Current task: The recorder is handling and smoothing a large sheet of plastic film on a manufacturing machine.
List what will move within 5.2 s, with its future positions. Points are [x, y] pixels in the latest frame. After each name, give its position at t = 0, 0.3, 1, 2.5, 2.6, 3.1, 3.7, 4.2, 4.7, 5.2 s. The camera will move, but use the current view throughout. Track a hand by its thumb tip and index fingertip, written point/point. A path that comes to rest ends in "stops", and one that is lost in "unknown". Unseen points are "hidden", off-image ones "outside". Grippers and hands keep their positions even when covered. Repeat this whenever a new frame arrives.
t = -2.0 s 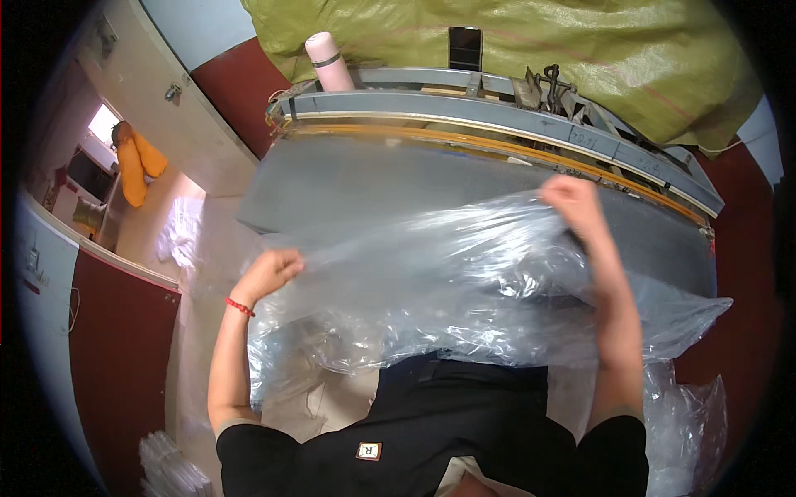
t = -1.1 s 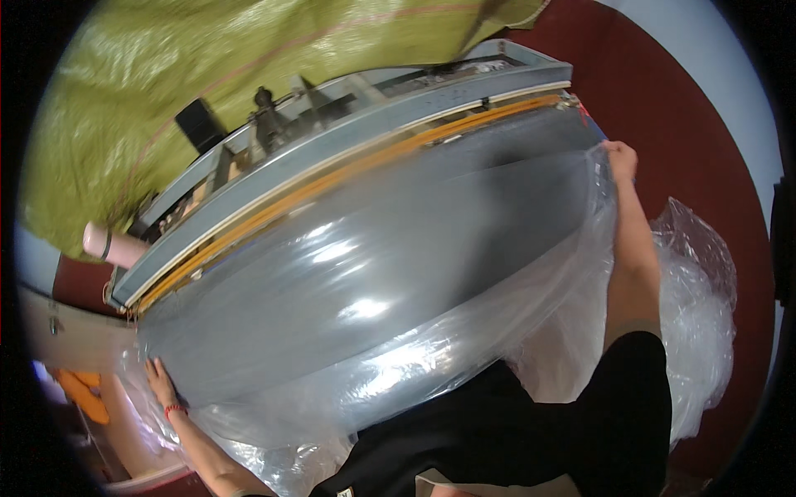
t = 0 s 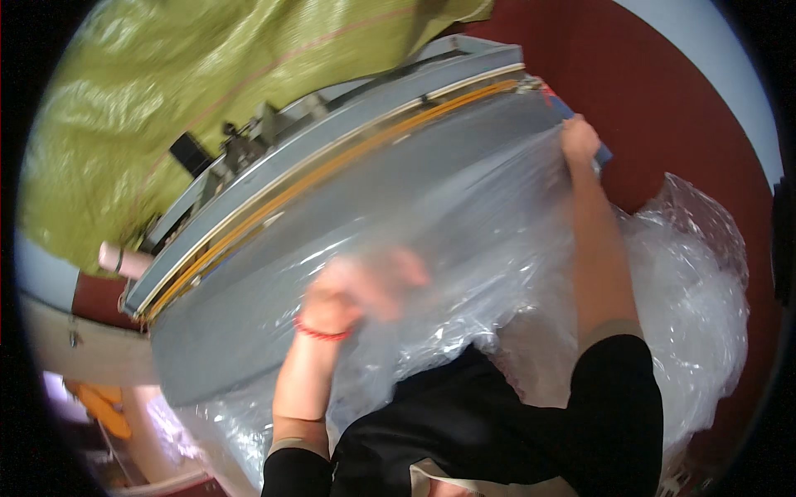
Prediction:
large clear plastic film sheet: [435, 280] [349, 305] [329, 333] [342, 295] [331, 286] [358, 264] [354, 272] [327, 319] [272, 387] [281, 389]
left hand: [343, 324]/[393, 290] [186, 360]/[184, 344] [221, 398]/[219, 389] [191, 300]/[192, 302] [157, 308]/[164, 308] [159, 303]/[162, 303] [157, 307]/[169, 312] [181, 308]/[185, 310] [209, 330]/[215, 330] [216, 322]/[196, 317]
right hand: [568, 121]/[576, 125] [576, 122]/[582, 121] [574, 116]/[582, 120] [625, 99]/[617, 101] [596, 83]/[592, 81] [506, 84]/[511, 89] [514, 86]/[515, 90] [643, 143]/[648, 139] [222, 335]/[208, 315] [233, 287]/[232, 286]

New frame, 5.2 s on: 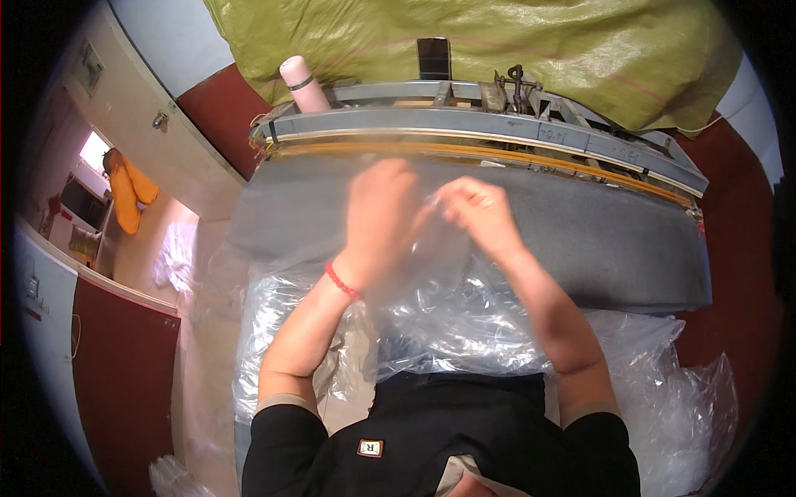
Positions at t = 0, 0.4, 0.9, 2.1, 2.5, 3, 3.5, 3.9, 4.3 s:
large clear plastic film sheet: [429, 304] [461, 285] [436, 285] [524, 300] [564, 298] [549, 293] [463, 281] [465, 285] [468, 293]
left hand: [408, 205]/[407, 186] [325, 311]/[326, 306] [287, 208]/[284, 195] [465, 181]/[465, 169] [656, 298]/[652, 290] [574, 369]/[584, 362] [224, 197]/[223, 194] [338, 226]/[334, 210] [375, 236]/[371, 211]
right hand: [460, 191]/[453, 189] [706, 245]/[702, 248] [706, 256]/[707, 261] [699, 248]/[698, 254] [704, 251]/[701, 257] [702, 250]/[698, 252] [702, 250]/[703, 252] stops

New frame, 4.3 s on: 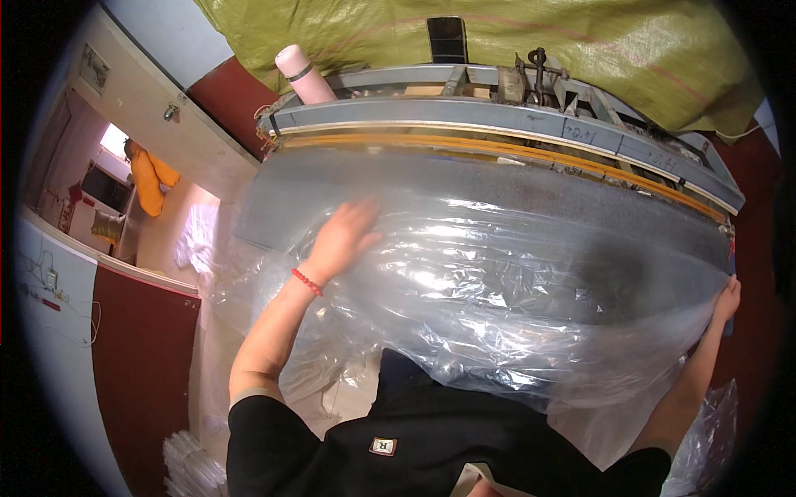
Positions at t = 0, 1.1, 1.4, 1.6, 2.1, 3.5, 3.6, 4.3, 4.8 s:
large clear plastic film sheet: [479, 298] [519, 273] [525, 255] [527, 251] [522, 258] [478, 306] [477, 306] [487, 281] [492, 271]
left hand: [378, 236]/[376, 210] [326, 165]/[330, 166] [324, 140]/[326, 148] [332, 136]/[332, 146] [328, 141]/[327, 143] [323, 310]/[339, 297] [357, 327]/[359, 309] [374, 179]/[364, 180] [349, 159]/[349, 162]
right hand: [734, 276]/[732, 279] [749, 251]/[748, 248] [711, 208]/[707, 212] [713, 212]/[713, 218] [722, 211]/[721, 214] [715, 271]/[717, 276] [715, 270]/[717, 275] [715, 274]/[715, 279] [725, 264]/[722, 262]

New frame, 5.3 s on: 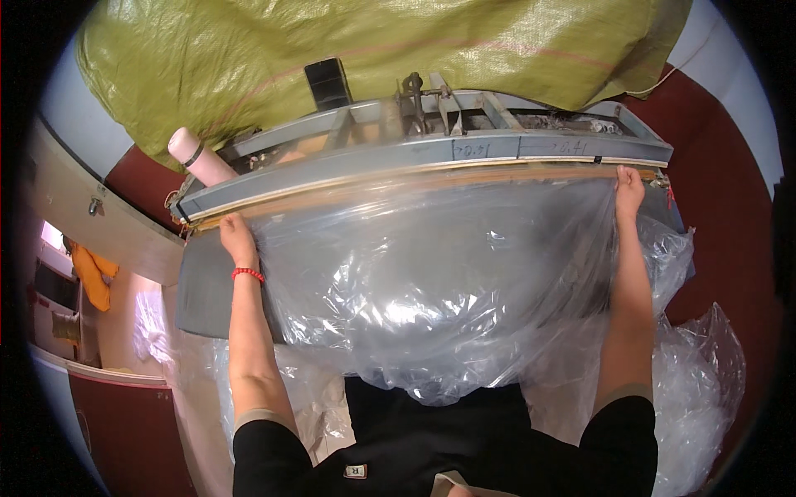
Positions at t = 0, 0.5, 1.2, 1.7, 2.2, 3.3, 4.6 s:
large clear plastic film sheet: [435, 286] [432, 285] [399, 334] [367, 364] [437, 336] [348, 330] [235, 414]
left hand: [235, 213]/[240, 219] [224, 223]/[224, 224] [305, 272]/[303, 267] [387, 321]/[384, 305] [302, 376]/[305, 374] [167, 277]/[159, 271] [133, 408]/[133, 405]
right hand: [620, 167]/[618, 172] [632, 171]/[636, 171] [615, 370]/[621, 369] [357, 273]/[346, 243] [598, 167]/[592, 158] [696, 204]/[689, 214] [296, 309]/[290, 301]

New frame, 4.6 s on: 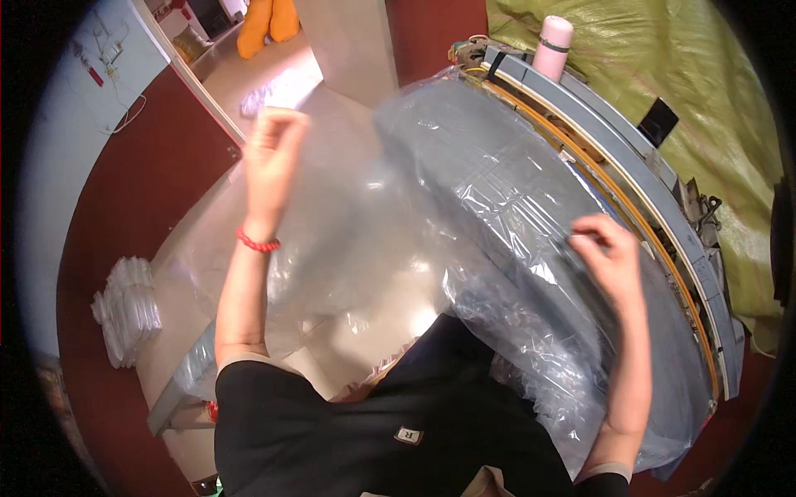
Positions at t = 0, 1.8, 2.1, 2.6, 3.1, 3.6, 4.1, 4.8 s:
large clear plastic film sheet: [448, 255] [565, 305] [628, 373] [636, 393] [613, 400] [610, 385] [582, 354] [611, 336]
left hand: [296, 125]/[301, 123] [268, 221]/[267, 217] [644, 312]/[674, 285] [691, 343]/[688, 340] [616, 299]/[610, 298] [582, 253]/[578, 246] [589, 223]/[589, 216] [555, 132]/[554, 139]
right hand: [580, 240]/[581, 231] [683, 346]/[690, 329] [673, 373]/[682, 361] [689, 394]/[686, 376] [680, 432]/[678, 434] [683, 436]/[681, 442] [689, 463]/[687, 461] [715, 397]/[712, 399]

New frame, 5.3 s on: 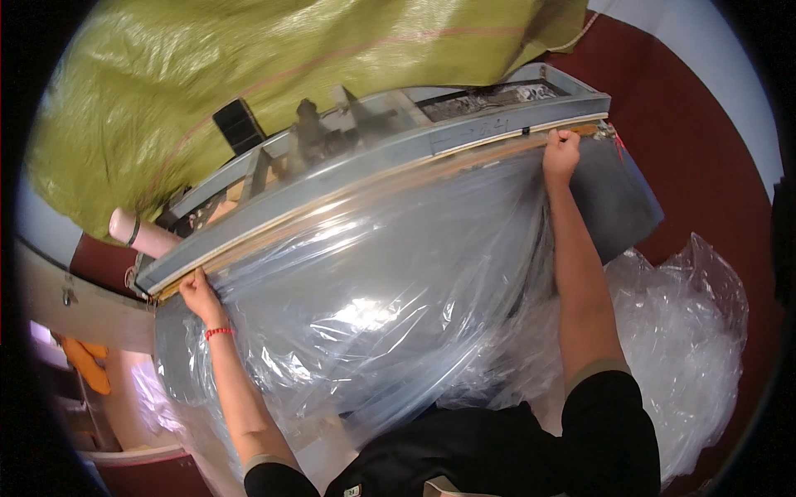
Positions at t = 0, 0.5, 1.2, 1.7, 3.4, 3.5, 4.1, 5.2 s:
large clear plastic film sheet: [386, 304] [377, 317] [380, 362] [419, 345] [383, 348] [383, 348] [379, 347] [396, 303]
left hand: [193, 272]/[198, 279] [197, 283]/[195, 283] [253, 368]/[231, 344] [261, 318]/[260, 311] [247, 343]/[228, 324] [246, 342]/[229, 326] [219, 317]/[214, 322] [170, 291]/[176, 294]
right hand: [554, 130]/[559, 134] [558, 129]/[564, 131] [545, 182]/[553, 185] [615, 183]/[620, 186] [628, 187]/[632, 191] [628, 187]/[632, 191] [634, 183]/[636, 188] [578, 128]/[579, 131]

